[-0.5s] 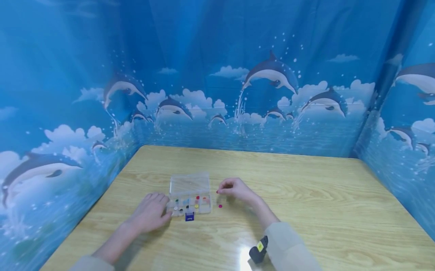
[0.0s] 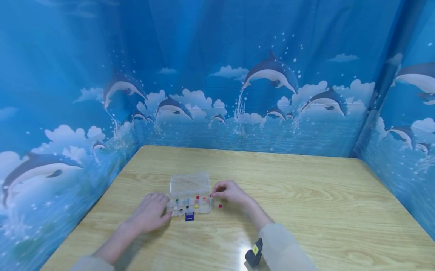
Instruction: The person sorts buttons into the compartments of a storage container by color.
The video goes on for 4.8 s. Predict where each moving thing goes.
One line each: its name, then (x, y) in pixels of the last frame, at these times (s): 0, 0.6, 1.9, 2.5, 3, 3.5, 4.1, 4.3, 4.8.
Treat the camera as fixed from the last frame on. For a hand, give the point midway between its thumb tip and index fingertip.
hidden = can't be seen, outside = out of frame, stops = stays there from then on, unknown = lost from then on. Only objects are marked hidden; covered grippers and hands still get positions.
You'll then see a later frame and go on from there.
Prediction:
small pink button: (211, 196) (204, 199) (205, 206) stops
small pink button: (220, 206) (220, 206) (220, 206) (220, 206) (220, 206) (220, 206) (214, 199) (210, 199) (206, 202)
right hand: (212, 196) (205, 200) (216, 196) (219, 204) (218, 206) (220, 207) (214, 200) (210, 200) (206, 202)

